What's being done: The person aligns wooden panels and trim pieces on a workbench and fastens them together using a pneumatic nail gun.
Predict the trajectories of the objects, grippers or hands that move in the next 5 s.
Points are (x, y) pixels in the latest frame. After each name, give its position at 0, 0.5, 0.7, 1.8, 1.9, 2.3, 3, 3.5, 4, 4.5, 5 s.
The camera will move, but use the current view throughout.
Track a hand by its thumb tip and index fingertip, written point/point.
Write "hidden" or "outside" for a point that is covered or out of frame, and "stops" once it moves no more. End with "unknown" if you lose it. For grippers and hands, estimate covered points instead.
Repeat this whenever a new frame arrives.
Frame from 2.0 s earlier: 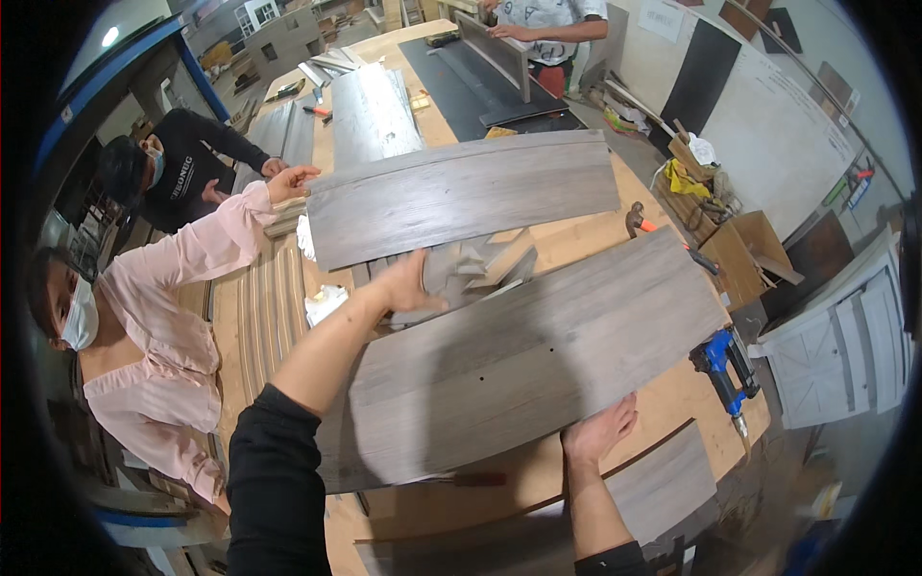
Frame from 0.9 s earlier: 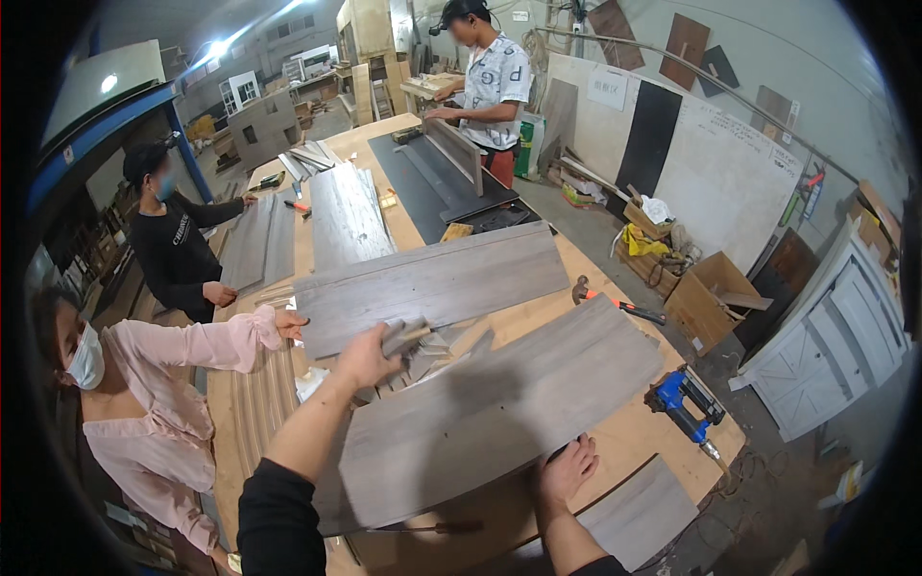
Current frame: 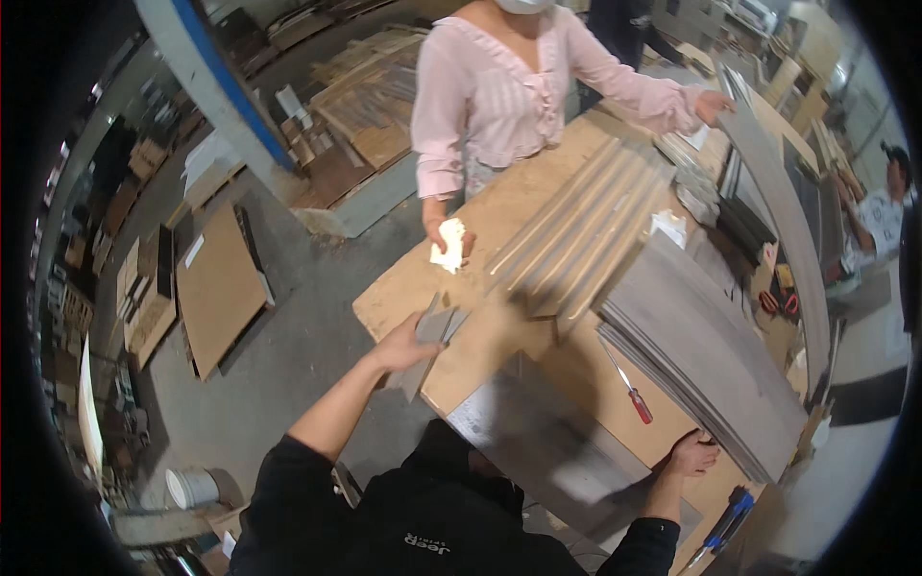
short grey mitered trim piece: (429, 334) (406, 303) (398, 283) (416, 282) (419, 282) (423, 296) (396, 285) (403, 276) (401, 272) (408, 267) (383, 273)
short grey mitered trim piece: hidden hidden hidden hidden hidden (470, 350) (484, 360) (487, 345) (459, 329) (453, 336) (446, 337)
short grey mitered trim piece: hidden hidden hidden (432, 324) (432, 325) (438, 316) (451, 326) (452, 330) (436, 323) stops
left hand: (443, 346)/(430, 314) (415, 313)/(404, 302) (398, 296)/(390, 287) (410, 312)/(409, 299) (412, 314)/(410, 304) (414, 317)/(425, 310) (405, 319)/(411, 289) (404, 333)/(406, 298) (412, 330)/(421, 302) (412, 307)/(420, 284) (467, 249)/(469, 240)
right hand: (701, 434)/(713, 443) (700, 433)/(715, 432) (630, 424)/(642, 414) (425, 358)/(443, 338) (424, 355)/(446, 337) (448, 363)/(477, 342) (429, 350)/(451, 339) (440, 358)/(470, 344) (421, 346)/(451, 333) (436, 358)/(462, 348) (447, 362)/(473, 356)

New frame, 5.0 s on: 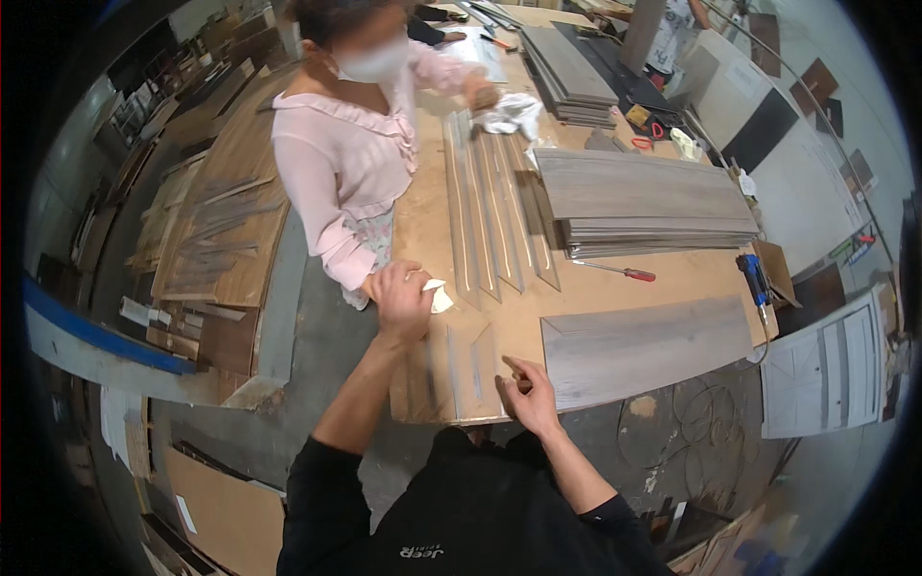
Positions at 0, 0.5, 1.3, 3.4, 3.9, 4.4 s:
white glue squeeze bag: (434, 295) (512, 348) (524, 377) (527, 373) (488, 329) (493, 373)
left hand: (435, 290)/(429, 282) (470, 362)/(461, 331) (530, 415)/(522, 394) (388, 374)/(398, 370) stops
right hand: (503, 381)/(512, 359) (503, 346)/(490, 334) (509, 379)/(509, 359) (515, 368)/(523, 369) (474, 327)/(493, 328) (479, 367)/(498, 367)

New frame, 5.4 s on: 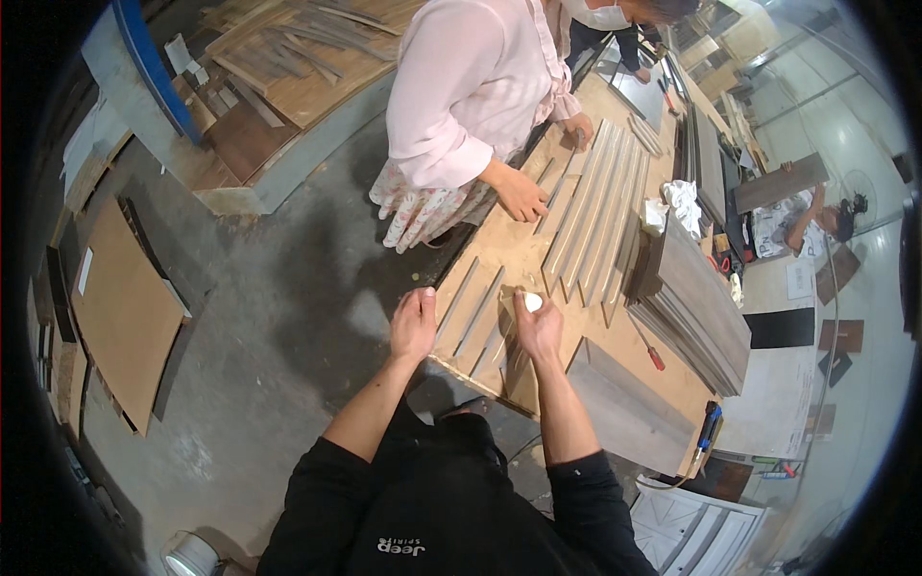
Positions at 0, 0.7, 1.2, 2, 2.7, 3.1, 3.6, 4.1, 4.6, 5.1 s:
short grey mitered trim piece: (452, 292) (452, 292) (452, 292) (452, 292) (452, 292) (452, 292) (452, 292) (440, 290) (623, 400) (676, 468)
white glue squeeze bag: (529, 302) (526, 316) (503, 287) (525, 354) (446, 247) (441, 195) (501, 150) stops
left hand: (428, 289)/(428, 291) (428, 289)/(429, 294) (428, 288)/(430, 294) (426, 295)/(419, 281) (475, 277)/(476, 267) (479, 227)/(478, 223) (414, 331)/(408, 303) (418, 330)/(409, 314) (590, 426)/(592, 414) (659, 447)/(671, 433)
right hand: (518, 289)/(528, 299) (513, 303)/(520, 315) (491, 276)/(502, 288) (554, 332)/(531, 328) (564, 411)/(549, 388) (560, 426)/(557, 409) (619, 443)/(608, 429) (611, 423)/(600, 411) (639, 399)/(631, 382) (677, 460)/(675, 456)

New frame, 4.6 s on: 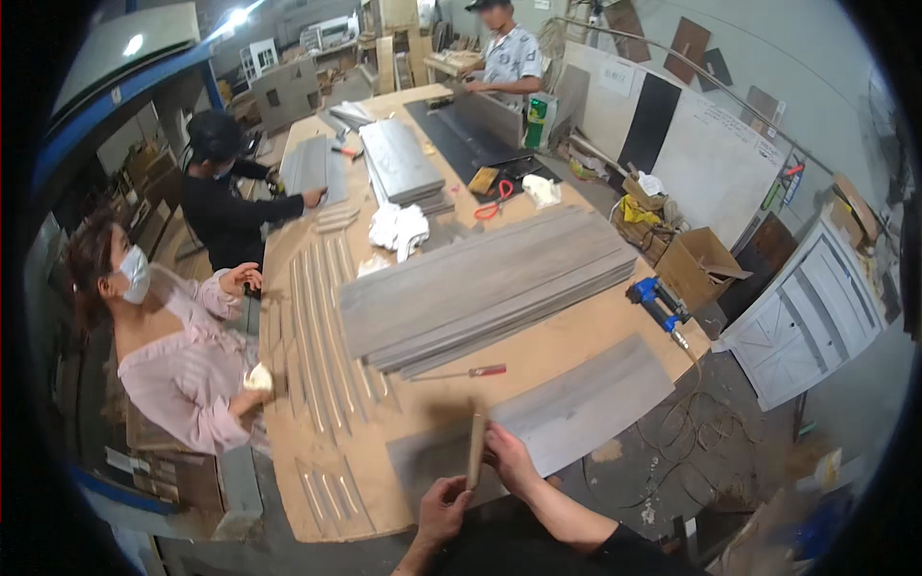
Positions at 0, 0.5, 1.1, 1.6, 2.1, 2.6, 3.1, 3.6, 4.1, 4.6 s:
short grey mitered trim piece: (475, 446) (658, 390) (643, 358) (645, 357) (644, 357) (640, 359) (653, 361) stops
long grey mitered trim strip: (304, 346) (304, 346) (304, 346) (304, 346) (304, 346) (304, 346) (304, 346) (299, 354) (344, 402) (542, 416)
left hand: (471, 491)/(466, 479) (603, 409)/(600, 385) (615, 371)/(609, 351) (618, 369)/(614, 347) (616, 369)/(610, 350) (623, 370)/(614, 354) (369, 427)/(360, 413) (341, 437)/(331, 432) (446, 516)/(428, 497) (481, 459)/(488, 414)
right hand: (486, 433)/(475, 420) (654, 379)/(653, 372) (635, 368)/(645, 351) (634, 370)/(643, 352) (633, 369)/(640, 352) (636, 371)/(642, 354) (625, 384)/(629, 371) (491, 431)/(488, 414) (383, 456)/(382, 449) (620, 437)/(609, 405)

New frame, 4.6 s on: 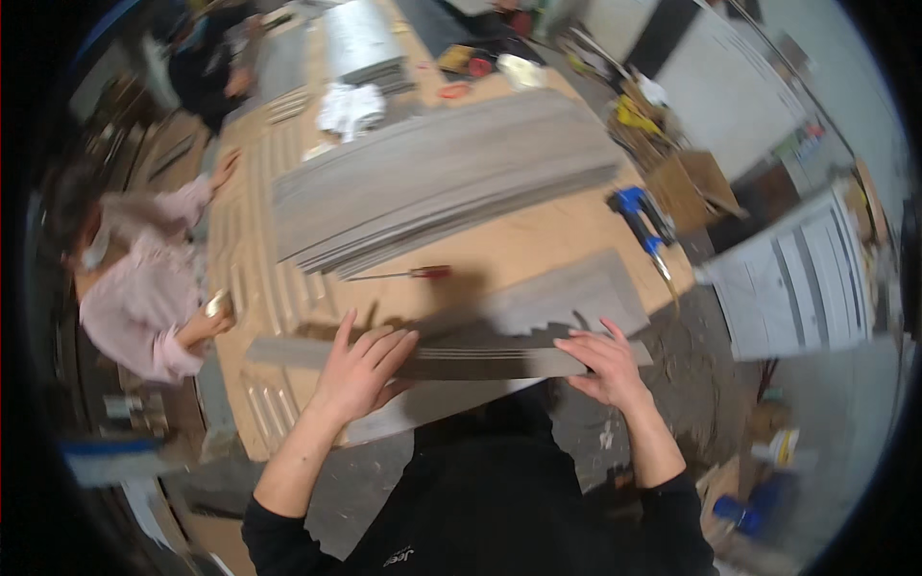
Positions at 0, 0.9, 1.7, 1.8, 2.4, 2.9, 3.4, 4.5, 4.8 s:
short grey mitered trim piece: (285, 410) (285, 410) (285, 410) (285, 410) (285, 410) (285, 410) (285, 410) (293, 407) (300, 423)
long grey mitered trim strip: (454, 361) (544, 367) (519, 379) (505, 384) (482, 396) stops
long grey mitered trim strip: (259, 252) hidden hidden hidden (266, 250) (312, 387) (259, 290) (262, 251) (262, 251)
left hand: (408, 384)/(415, 334) (457, 422)/(456, 390) (440, 425)/(439, 401) (446, 426)/(445, 404) (298, 336)/(276, 329) (327, 428)/(328, 414) (299, 383)/(284, 376) (331, 439)/(315, 438) (314, 453)/(301, 450)
right hand: (572, 375)/(563, 337) (617, 335)/(616, 352) (627, 340)/(622, 345) (633, 333)/(625, 338) (561, 349)/(562, 356) (337, 389)/(335, 377) (371, 413)/(365, 396) (305, 374)/(292, 364) (341, 381)/(328, 371)

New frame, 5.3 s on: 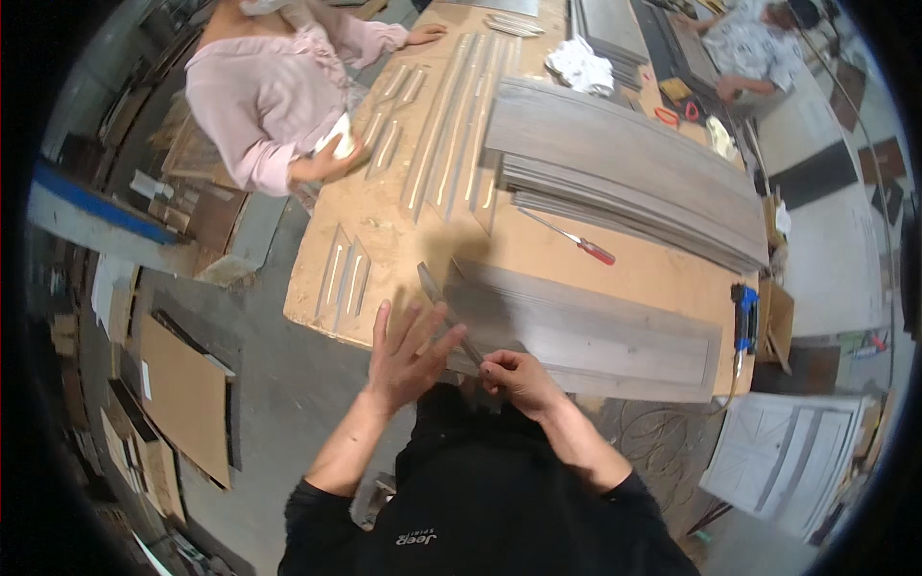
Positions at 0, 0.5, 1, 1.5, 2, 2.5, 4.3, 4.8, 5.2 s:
short grey mitered trim piece: (449, 317) (448, 317) (446, 294) (452, 295) (450, 296) (449, 307) hidden hidden hidden
long grey mitered trim strip: (583, 383) (583, 383) (583, 383) (583, 383) (583, 383) (583, 383) (662, 392) stops
left hand: (441, 344)/(452, 318) (432, 349)/(451, 326) (453, 316)/(432, 295) (460, 317)/(440, 293) (460, 312)/(440, 292) (451, 324)/(428, 292) (691, 376)/(703, 373) stops
right hand: (481, 366)/(477, 368) (503, 344)/(493, 357) (470, 282)/(463, 262) (473, 282)/(466, 262) (469, 286)/(461, 267) (513, 281)/(515, 252) (677, 391)/(687, 397) stops

